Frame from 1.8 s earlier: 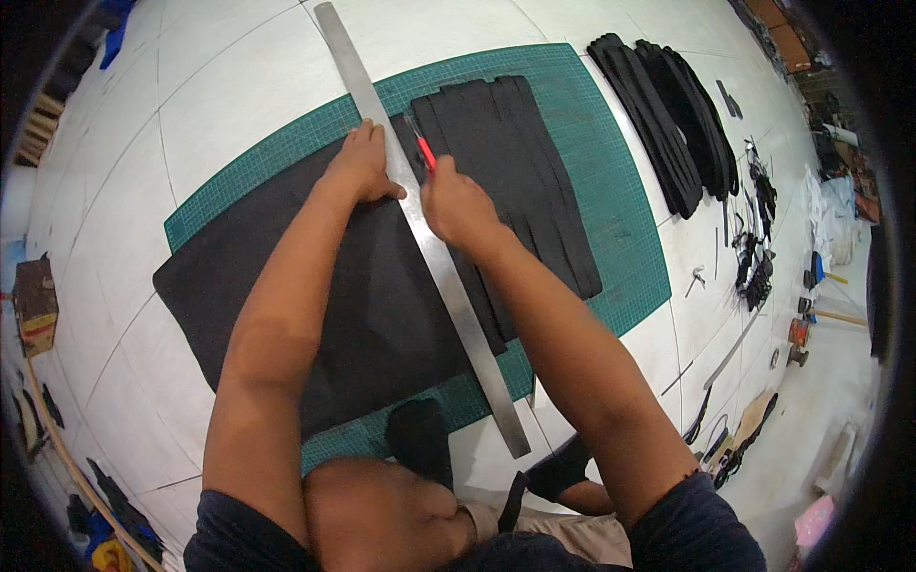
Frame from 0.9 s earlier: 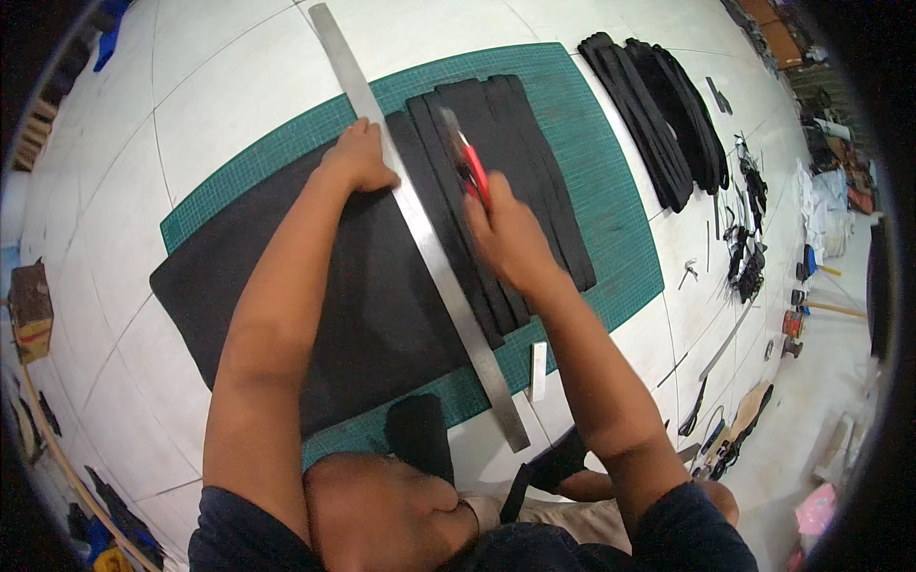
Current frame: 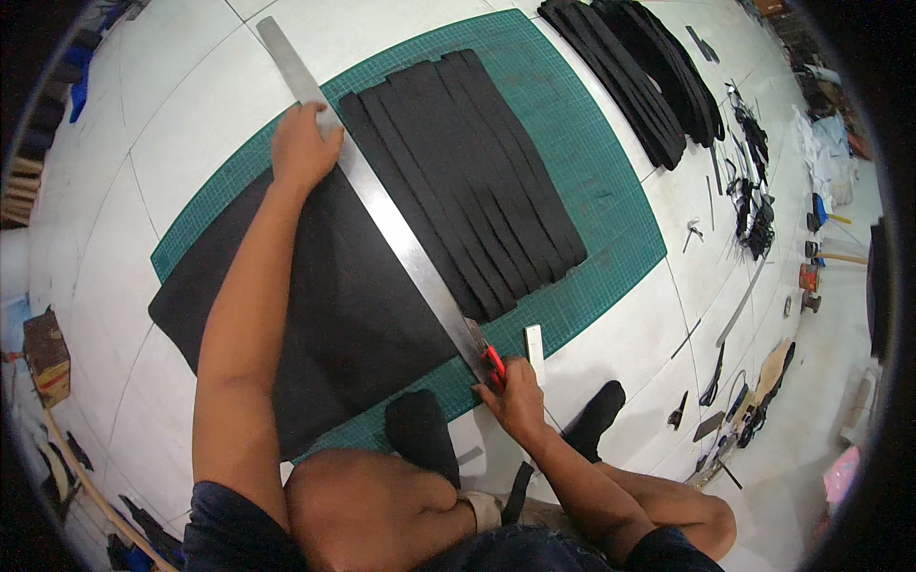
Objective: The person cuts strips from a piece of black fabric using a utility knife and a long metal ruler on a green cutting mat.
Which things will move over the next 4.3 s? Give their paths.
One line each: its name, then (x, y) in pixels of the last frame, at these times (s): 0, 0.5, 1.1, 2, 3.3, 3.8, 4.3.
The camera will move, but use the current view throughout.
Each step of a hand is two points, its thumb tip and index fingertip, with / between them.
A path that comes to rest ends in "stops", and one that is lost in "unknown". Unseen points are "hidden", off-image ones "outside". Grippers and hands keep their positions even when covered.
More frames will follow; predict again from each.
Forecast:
red utility knife: (490, 357) (471, 380) (539, 320) (366, 94) (517, 273) (497, 322) (500, 325)
long metal ruler: (384, 212) (377, 243) (378, 235) (379, 211) (396, 253) (389, 254) (388, 253)
small white rectangular spacer: (535, 352) (535, 352) (524, 347) (355, 156) (475, 326) (479, 357) (481, 357)
left hand: (338, 126)/(319, 107) (328, 166)/(311, 139) (345, 222)/(315, 144) (361, 226)/(320, 145) (351, 220)/(313, 140) (346, 217)/(309, 138) (345, 214)/(309, 133)
right hand: (481, 389)/(505, 366) (466, 404)/(480, 377) (521, 348)/(544, 343) (350, 141)/(375, 123) (475, 321)/(498, 289) (476, 350)/(497, 333) (479, 351)/(495, 336)

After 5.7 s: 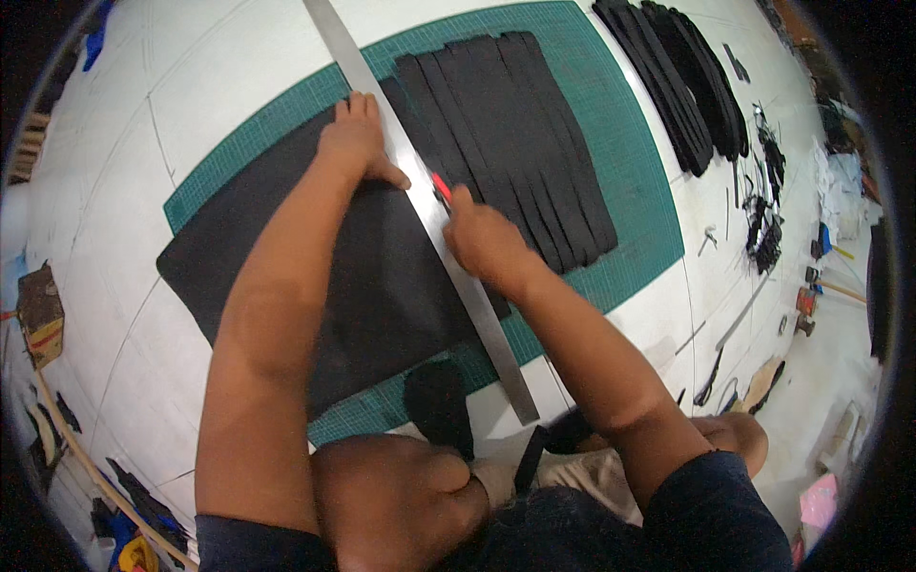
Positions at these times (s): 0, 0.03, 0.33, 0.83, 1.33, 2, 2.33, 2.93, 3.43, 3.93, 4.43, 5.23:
red utility knife: (441, 187) (449, 210) (527, 363) (401, 108) (381, 88) (536, 365) (506, 342) (485, 360) (553, 318) (551, 194) (406, 82) (400, 85)
long metal ruler: (425, 200) (422, 195) (431, 217) (424, 203) (424, 201) (426, 208) (422, 196) (402, 194) (405, 196) (400, 190) hidden hidden
small white rectangular spacer: hidden hidden (548, 328) (548, 328) (548, 328) (548, 328) (548, 328) (548, 328) (543, 328) (505, 227) (388, 126) (389, 124)
left hand: (395, 185)/(363, 96) (395, 184)/(362, 95) (392, 181)/(361, 92) (391, 188)/(362, 96) (392, 187)/(367, 97) (387, 182)/(357, 92) (397, 185)/(367, 94) (386, 160)/(351, 110) (380, 190)/(349, 112) (383, 195)/(346, 107) unknown
right hand: (451, 223)/(464, 211) (461, 244)/(474, 233) (538, 392)/(546, 380) (408, 140)/(423, 137) (383, 120)/(405, 110) (538, 394)/(548, 383) (490, 374)/(520, 354) (482, 386)/(499, 361) (540, 338)/(560, 331) (506, 232)/(533, 213) (390, 128)/(419, 114) (386, 126)/(416, 108)

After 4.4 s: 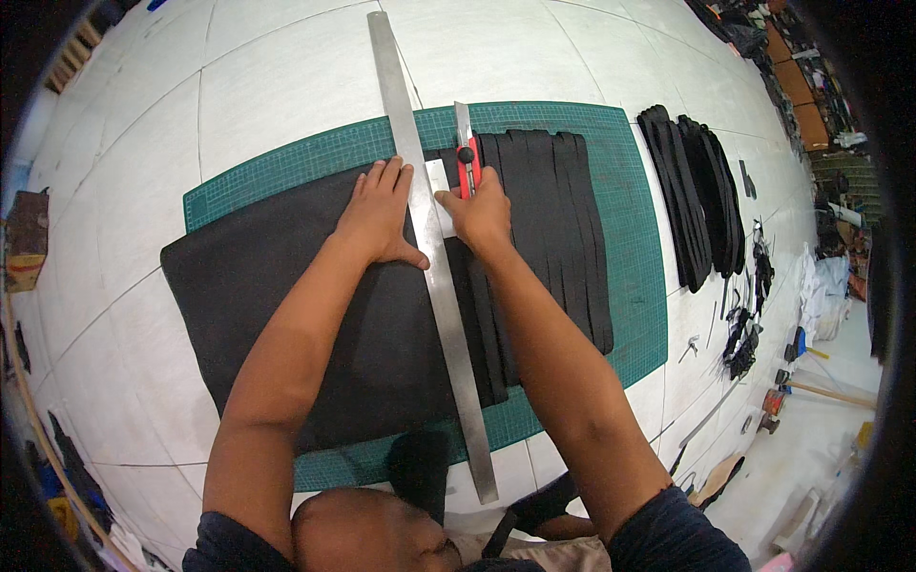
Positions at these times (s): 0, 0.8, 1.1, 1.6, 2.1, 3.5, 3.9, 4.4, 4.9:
red utility knife: (467, 156) (461, 157) (468, 153) (526, 408) (520, 409) (449, 185) (433, 168) (495, 429) (473, 237)
long metal ruler: hidden hidden (439, 257) (441, 304) (436, 300) (441, 289) (442, 288) (445, 303) (442, 276)
small white rectangular spacer: (441, 196) (445, 195) (456, 182) (501, 426) (497, 429) (535, 430) stops
right hand: (440, 197)/(469, 190) (437, 193)/(469, 184) (444, 196)/(477, 184) (500, 429)/(518, 419) (494, 425)/(510, 418) (450, 226)/(465, 215) (431, 201)/(447, 188) (498, 460)/(509, 448) (472, 270)/(487, 269)

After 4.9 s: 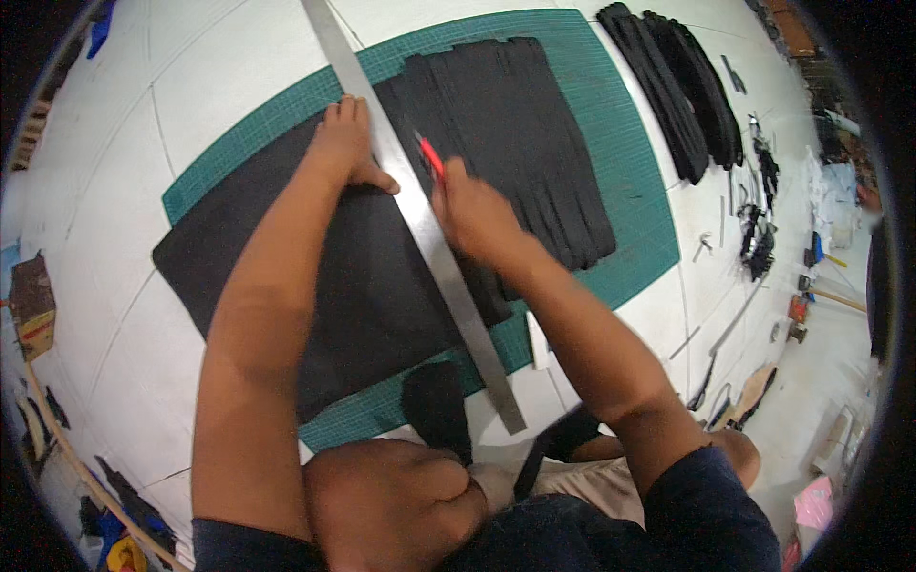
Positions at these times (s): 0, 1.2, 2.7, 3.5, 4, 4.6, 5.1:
red utility knife: (431, 156) (533, 226) (516, 309) (452, 295) (448, 249) (497, 358) (563, 346)
long metal ruler: (414, 204) (409, 217) (414, 230) stops
bunch of black fabric strips: (451, 150) (451, 150) (447, 188) (446, 187) (448, 187) (453, 197) (444, 196)
left hand: (386, 190)/(355, 98) (377, 187)/(348, 96) (402, 69)/(373, 90) (408, 76)/(379, 81) (411, 78)/(379, 80) (396, 83)/(370, 84) (385, 72)/(352, 79)
right hand: (437, 189)/(454, 185) (524, 261)/(542, 256) (508, 331)/(516, 322) (459, 323)/(472, 314) (454, 278)/(469, 274) (510, 389)/(518, 380) (573, 372)/(582, 357)

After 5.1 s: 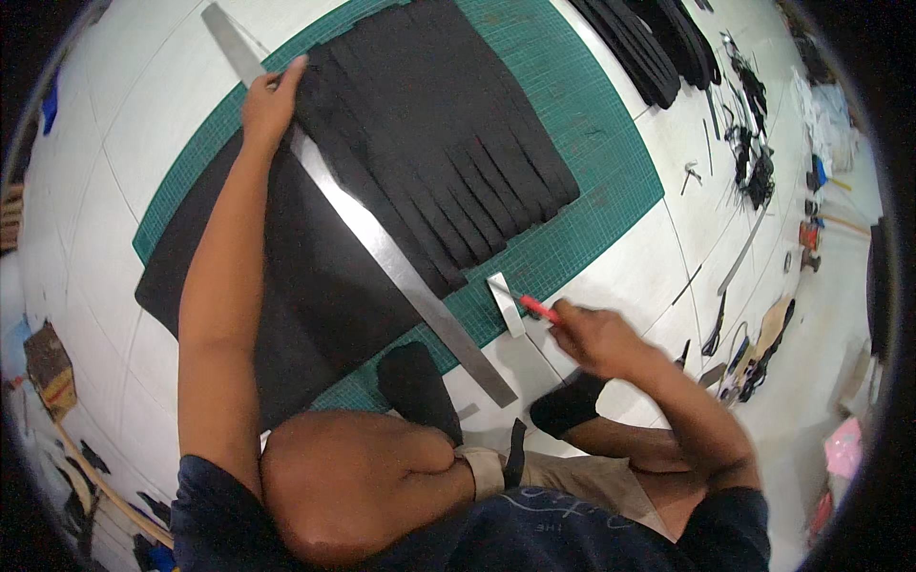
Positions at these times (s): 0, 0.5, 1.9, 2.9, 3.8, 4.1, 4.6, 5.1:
red utility knife: (540, 309) (619, 140) (627, 167) stops
bunch of black fabric strips: (495, 110) (495, 110) (446, 137) (611, 34) stops
bunch of black fabric strips: (394, 172) (383, 184) (359, 181) (359, 181) (359, 181) (349, 180) (354, 186) (346, 189)
left hand: (303, 66)/(279, 80) (323, 109)/(284, 88) (418, 7)/outside outside (285, 14)/(265, 25) (285, 55)/(264, 68) (311, 58)/(282, 67) (298, 59)/(274, 68)
right hand: (554, 337)/(563, 320) (614, 170)/(631, 164) (630, 188)/(641, 173) stops

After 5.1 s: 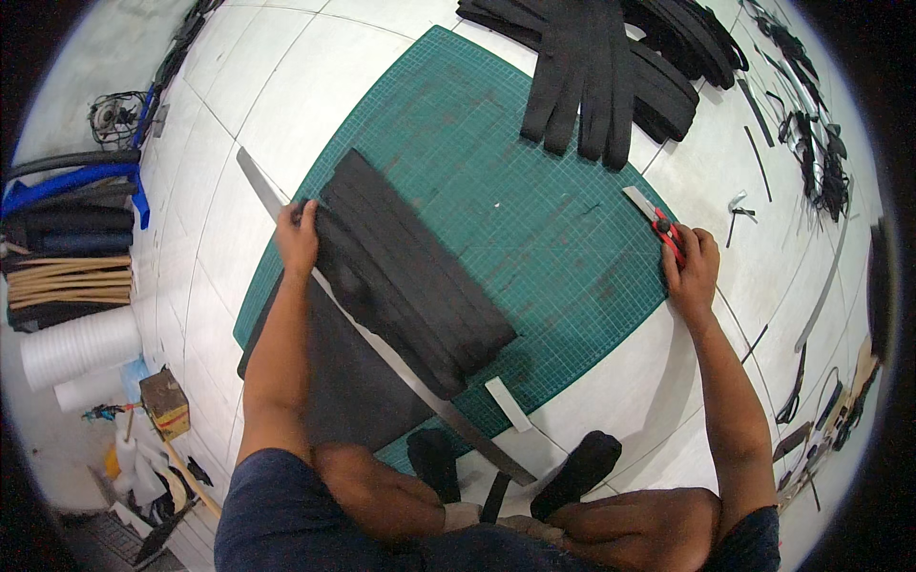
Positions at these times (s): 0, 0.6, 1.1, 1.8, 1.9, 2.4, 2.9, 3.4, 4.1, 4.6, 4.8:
red utility knife: (661, 225) (657, 227) (649, 228) (654, 228) (655, 226) (661, 225) (659, 227) (652, 229) (664, 221) (671, 208) (669, 211)
bunch of black fabric strips: (384, 297) (319, 264) (582, 35) (555, 61) stops
narrow bunch of black fabric strips: (421, 253) (421, 253) (421, 253) (421, 253) (418, 267) (424, 267) (435, 233) (574, 82) (587, 80) stops
left hand: (313, 201)/(301, 207) (226, 154)/(200, 146) outside (327, 135)/(317, 142) (336, 156)/(325, 162) (361, 158)/(341, 160) (381, 118)/(361, 115) outside (300, 408)/(284, 389) (387, 484)/(376, 472) (370, 479)/(359, 469)

